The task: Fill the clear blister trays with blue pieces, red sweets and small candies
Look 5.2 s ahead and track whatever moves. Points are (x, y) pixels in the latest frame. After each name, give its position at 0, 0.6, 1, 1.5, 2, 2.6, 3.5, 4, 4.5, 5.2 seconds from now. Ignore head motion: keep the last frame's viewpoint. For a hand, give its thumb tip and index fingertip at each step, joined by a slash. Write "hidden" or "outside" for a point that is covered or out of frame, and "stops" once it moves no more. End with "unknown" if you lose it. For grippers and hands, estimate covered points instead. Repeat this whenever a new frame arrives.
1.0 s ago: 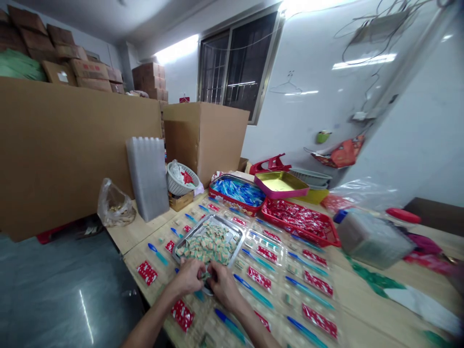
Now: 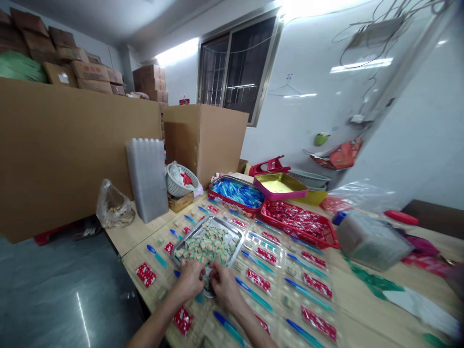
small green wrapped candy: hidden hidden hidden hidden (135, 254) (127, 259) hidden hidden hidden (135, 259)
left hand: (200, 280)/(204, 277) (200, 281)/(204, 277) (198, 280)/(203, 276) (191, 271)/(191, 271) (93, 269)/(105, 262) (98, 263)/(108, 258) (144, 254)/(144, 252) (187, 263)/(185, 263) unknown
right hand: (215, 280)/(207, 272) (214, 285)/(204, 279) (211, 280)/(202, 281) (201, 259)/(201, 260) (140, 254)/(137, 254) (136, 257)/(136, 254) (183, 260)/(177, 259) (199, 270)/(200, 263) (202, 278)/(204, 263) (211, 273)/(204, 268)

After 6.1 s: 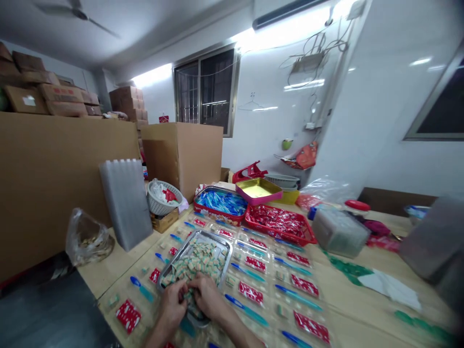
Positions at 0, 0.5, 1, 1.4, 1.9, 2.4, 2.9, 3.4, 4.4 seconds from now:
left hand: (182, 301)/(187, 296) (187, 301)/(191, 295) (209, 274)/(205, 269) (181, 298)/(184, 293) (177, 299)/(182, 291) (184, 303)/(189, 297) (186, 308)/(190, 299) (186, 308)/(190, 300) (200, 286)/(201, 284)
right hand: (198, 294)/(187, 294) (197, 292)/(191, 279) (189, 290)/(192, 277) (198, 278)/(195, 273) (197, 298)/(190, 299) (204, 292)/(194, 288) (200, 304)/(191, 299) (197, 304)/(188, 299) (208, 286)/(200, 286)

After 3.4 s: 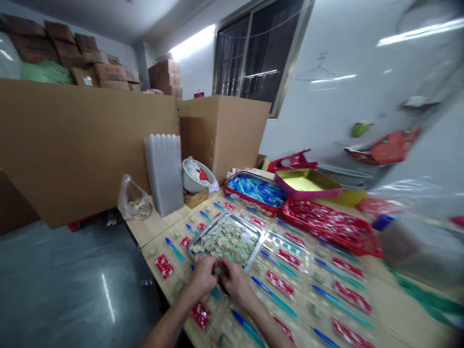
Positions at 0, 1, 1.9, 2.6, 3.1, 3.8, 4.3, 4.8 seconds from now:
metal tray of small candies: (227, 245) (227, 245) (228, 248) (223, 246) (224, 240) (212, 212) (256, 253) (295, 286)
left hand: (212, 275)/(216, 269) (229, 261)/(229, 259) (206, 251)/(205, 243) (204, 228)/(203, 230) (204, 220)/(204, 224) (191, 196)/(190, 200) (226, 230)/(223, 228) (260, 264)/(255, 261)
right hand: (224, 275)/(215, 268) (237, 263)/(229, 261) (233, 277)/(232, 270) (237, 263)/(241, 262) (239, 252)/(244, 251) (235, 216)/(240, 213) (280, 257)/(283, 255) unknown

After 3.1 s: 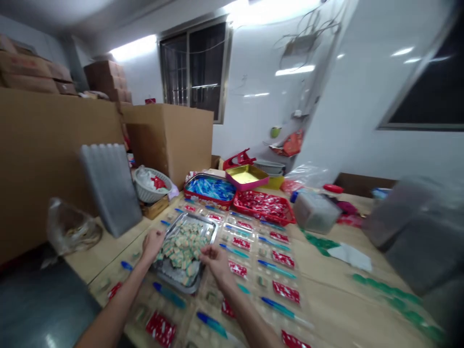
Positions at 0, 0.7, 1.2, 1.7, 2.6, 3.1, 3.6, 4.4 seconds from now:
metal tray of small candies: (184, 247) (167, 222) (211, 251) (244, 270) (251, 230) (223, 198) (216, 191) (219, 190)
left hand: (163, 232)/(163, 236) (144, 210)/(143, 215) (184, 237)/(181, 236) (216, 261)/(213, 259) (230, 221)/(223, 224) unknown
right hand: (196, 256)/(202, 252) (185, 222)/(190, 218) (228, 249)/(231, 246) unknown

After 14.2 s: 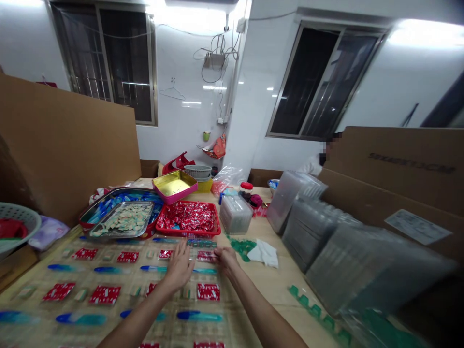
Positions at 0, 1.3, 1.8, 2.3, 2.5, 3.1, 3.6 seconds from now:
clear blister tray with green pieces: (315, 311) (325, 325) (277, 298) (224, 277) (214, 274) (204, 277) (208, 280)
left hand: (192, 260)/(190, 245) (204, 271)/(199, 251) (241, 306)/(240, 315) (217, 293)/(214, 291) (197, 285)/(195, 281) (181, 276)/(182, 273) (185, 283)/(189, 277)
right hand: (213, 247)/(215, 250) (301, 334)/(287, 282) (271, 311)/(258, 265) (231, 312)/(227, 243) (232, 268)/(223, 253) (224, 277)/(221, 277) (229, 284)/(225, 290)

